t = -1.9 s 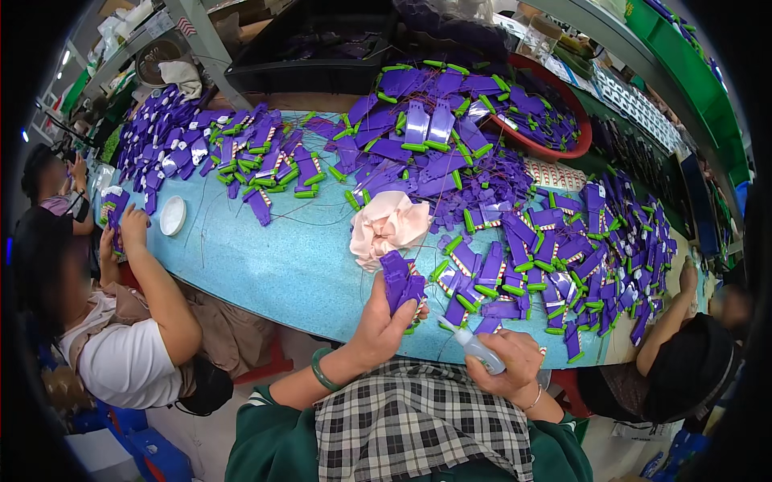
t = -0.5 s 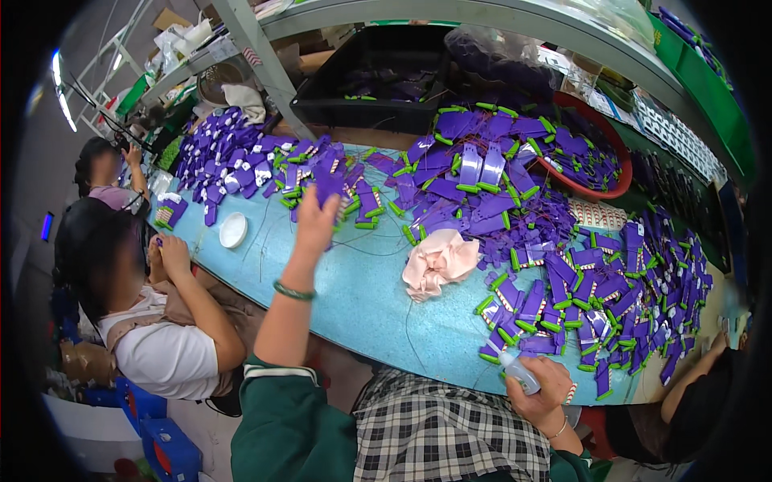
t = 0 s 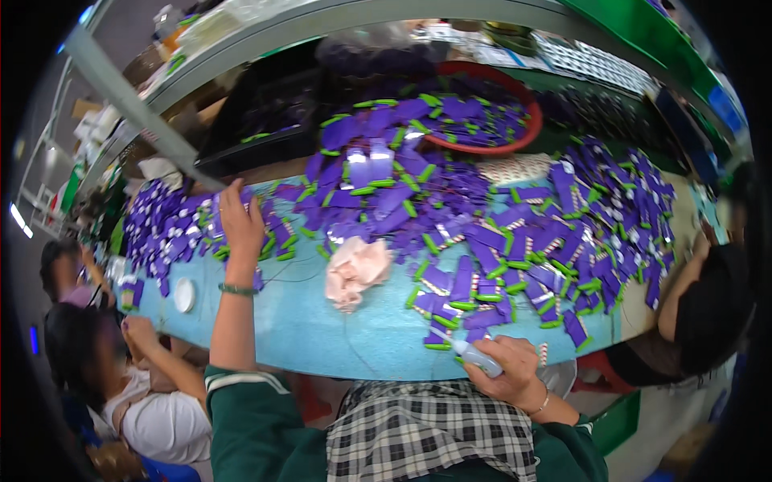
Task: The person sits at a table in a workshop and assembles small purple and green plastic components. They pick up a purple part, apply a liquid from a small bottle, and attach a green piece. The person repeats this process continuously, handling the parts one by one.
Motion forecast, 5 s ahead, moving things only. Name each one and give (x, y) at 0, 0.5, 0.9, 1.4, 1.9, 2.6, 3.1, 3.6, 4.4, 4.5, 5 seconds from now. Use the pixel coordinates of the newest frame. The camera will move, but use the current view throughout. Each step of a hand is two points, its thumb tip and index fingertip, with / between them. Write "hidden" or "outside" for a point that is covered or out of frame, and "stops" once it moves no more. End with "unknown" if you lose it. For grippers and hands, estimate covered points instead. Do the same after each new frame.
small glue bottle: (478, 358) (505, 369) (517, 366) (545, 365) (531, 365) (520, 368) (503, 362) (485, 344) (481, 349) stops
bunch of purple and green plastic wings: hidden (425, 288) (360, 270) (467, 282) (454, 268) (438, 283) (422, 301) (419, 320) (421, 320) (422, 320) (415, 319)
left hand: (253, 199)/(242, 182) (427, 283)/(435, 269) (372, 277)/(364, 256) (474, 298)/(465, 285) (451, 285)/(452, 265) (429, 304)/(429, 287) (433, 318)/(426, 295) (426, 333)/(435, 309) (425, 338)/(430, 304) stops
right hand: (466, 362)/(477, 342) (490, 372)/(507, 353) (497, 369)/(520, 349) (523, 367)/(551, 350) (510, 368)/(534, 349) (501, 371)/(523, 352) (490, 366)/(504, 346) (470, 347)/(485, 326) (467, 353)/(480, 333) stops

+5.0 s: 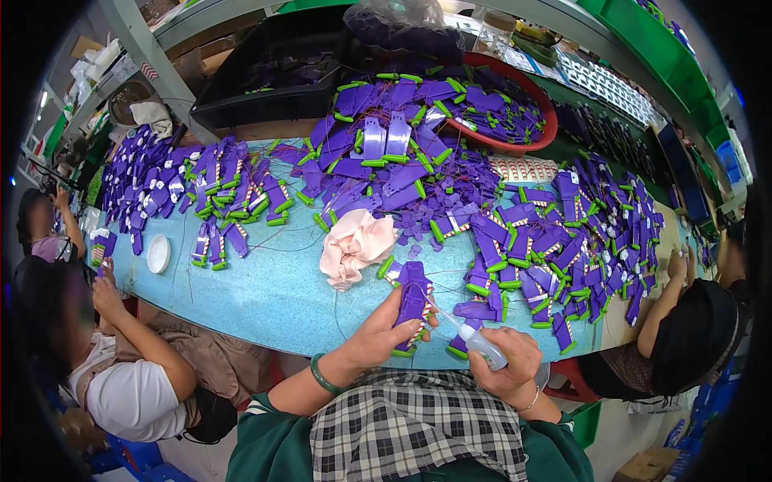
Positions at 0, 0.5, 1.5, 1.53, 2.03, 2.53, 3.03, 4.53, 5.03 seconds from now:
bunch of purple and green plastic wings: (414, 305) (408, 303) (409, 305) (409, 305) (413, 302) (407, 299) (401, 298) (225, 166) hidden
bunch of purple and green plastic wings: hidden hidden hidden hidden hidden hidden hidden (412, 292) (427, 297)
left hand: (422, 322)/(429, 289) (415, 317)/(427, 285) (414, 322)/(427, 289) (415, 323)/(427, 289) (422, 320)/(420, 280) (416, 314)/(422, 282) (412, 316)/(416, 277) (235, 174)/(220, 157) (410, 320)/(412, 293)
right hand: (466, 350)/(484, 329) (464, 347)/(479, 328) (464, 347)/(480, 328) (464, 347)/(480, 328) (463, 350)/(478, 331) (462, 354)/(477, 335) (457, 353)/(469, 334) (465, 351)/(482, 334) (476, 359)/(492, 339)

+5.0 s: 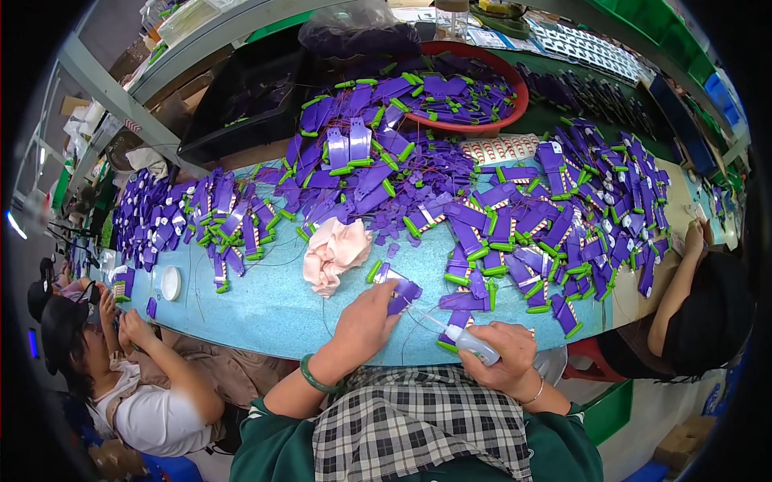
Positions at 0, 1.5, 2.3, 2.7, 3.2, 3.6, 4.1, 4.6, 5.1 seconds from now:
small glue bottle: (473, 345) (545, 346) (472, 356) (452, 346) (447, 336) (447, 338) (444, 342) stops
bunch of purple and green plastic wings: (399, 293) (428, 330) (392, 305) (358, 315) (358, 318) (361, 320) (369, 317) (346, 314) (346, 313)
left hand: (399, 317)/(396, 290) (415, 345)/(413, 331) (387, 320)/(384, 295) (381, 321)/(387, 303) (388, 326)/(402, 307) (392, 332)/(401, 307) (399, 330)/(401, 301) (378, 323)/(391, 292) (381, 323)/(390, 292)
right hand: (460, 352)/(470, 330) (525, 350)/(550, 330) (460, 360)/(470, 338) (438, 350)/(447, 329) (436, 341)/(443, 319) (435, 341)/(442, 321) (433, 344)/(438, 325) stops

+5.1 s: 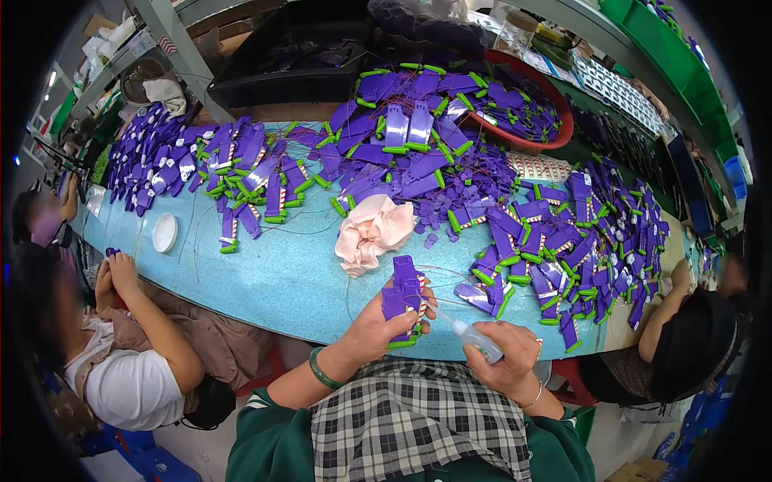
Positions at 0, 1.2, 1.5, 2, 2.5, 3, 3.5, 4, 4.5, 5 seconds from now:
small glue bottle: (478, 341) (471, 350) (472, 351) (469, 354) (477, 349) (491, 346) (524, 367) (520, 362) (566, 364) (549, 359)
bunch of purple and green plastic wings: (403, 299) (409, 304) (408, 302) (410, 291) (338, 228) (237, 131) hidden hidden hidden hidden
bunch of purple and green plastic wings: hidden hidden hidden hidden hidden hidden (491, 252) (423, 267) (475, 284) (455, 280)
left hand: (417, 313)/(424, 283) (422, 319)/(432, 289) (421, 319)/(428, 286) (423, 309)/(421, 281) (353, 236)/(345, 218) (248, 132)/(237, 111) (493, 269)/(490, 246) (418, 276)/(418, 256) (468, 291)/(474, 279) (441, 287)/(452, 269)
right hand: (465, 343)/(477, 325) (458, 351)/(469, 334) (459, 351)/(469, 335) (455, 355)/(467, 338) (462, 351)/(474, 334) (476, 348)/(494, 329) (502, 365)/(532, 348) (501, 363)/(529, 346) (546, 365)/(574, 351) (532, 358)/(559, 343)

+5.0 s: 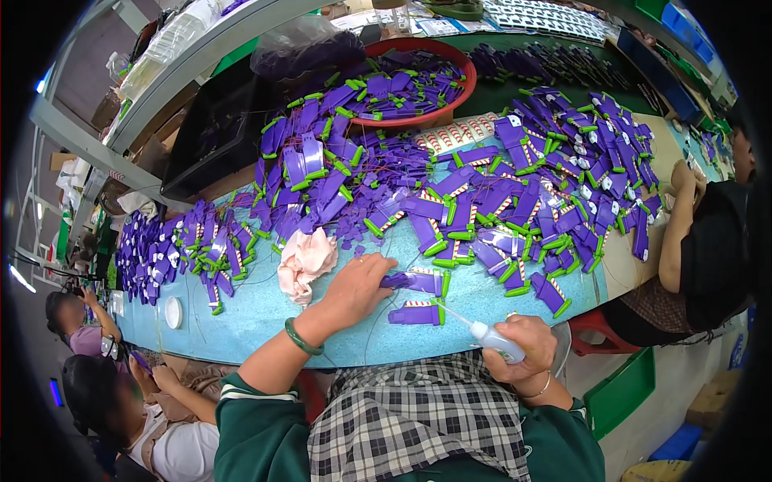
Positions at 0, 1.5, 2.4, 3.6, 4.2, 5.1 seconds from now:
small glue bottle: (497, 342) (472, 342) (419, 343) (418, 336) (418, 339) (418, 343)
bunch of purple and green plastic wings: (398, 281) (347, 294) (347, 315) (363, 314) (356, 315) (349, 310)
left hand: (387, 291)/(389, 271) (360, 315)/(343, 299) (356, 322)/(357, 311) (372, 325)/(376, 300) (365, 325)/(372, 297) (361, 319)/(360, 290)
right hand: (479, 344)/(499, 323) (456, 347)/(468, 325) (409, 347)/(408, 326) (410, 340)/(409, 319) (408, 342)/(407, 322) (411, 347)/(408, 328)

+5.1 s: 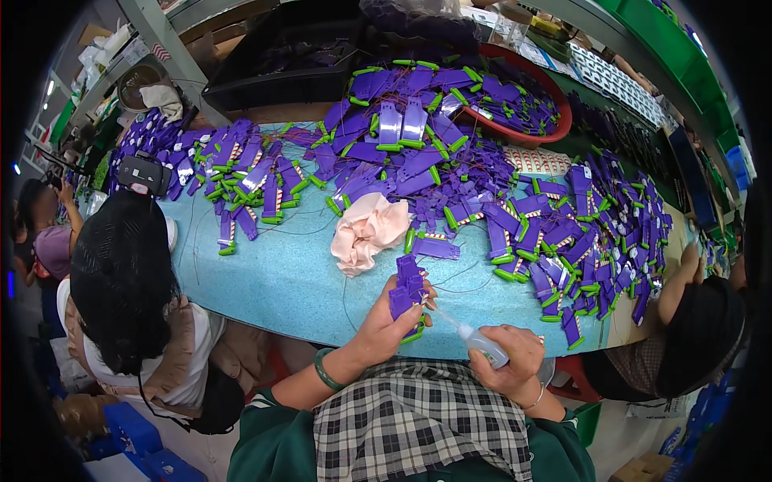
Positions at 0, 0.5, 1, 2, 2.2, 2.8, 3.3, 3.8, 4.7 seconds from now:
small glue bottle: (484, 346) (480, 343) (477, 349) (477, 351) (479, 347) (496, 341) (512, 353) (527, 359) (519, 361)
bunch of purple and green plastic wings: (409, 295) (412, 296) (414, 299) (396, 274) (338, 204) (236, 130) hidden hidden hidden
bunch of purple and green plastic wings: (433, 247) (433, 247) (433, 247) (433, 247) (433, 247) (433, 247) (441, 248) (521, 236) (457, 283)
left hand: (422, 309)/(424, 278) (426, 311)/(428, 282) (426, 314)/(438, 285) (408, 284)/(403, 256) (354, 212)/(341, 191) (247, 132)/(235, 106) (431, 253)/(436, 246) (518, 246)/(515, 231) (451, 285)/(444, 268)
right hand: (470, 348)/(483, 329) (465, 345)/(480, 327) (463, 350)/(474, 333) (464, 351)/(474, 334) (466, 350)/(477, 332) (483, 343)/(499, 325) (494, 353)/(516, 336) (508, 358)/(538, 341) (499, 362)/(524, 345)

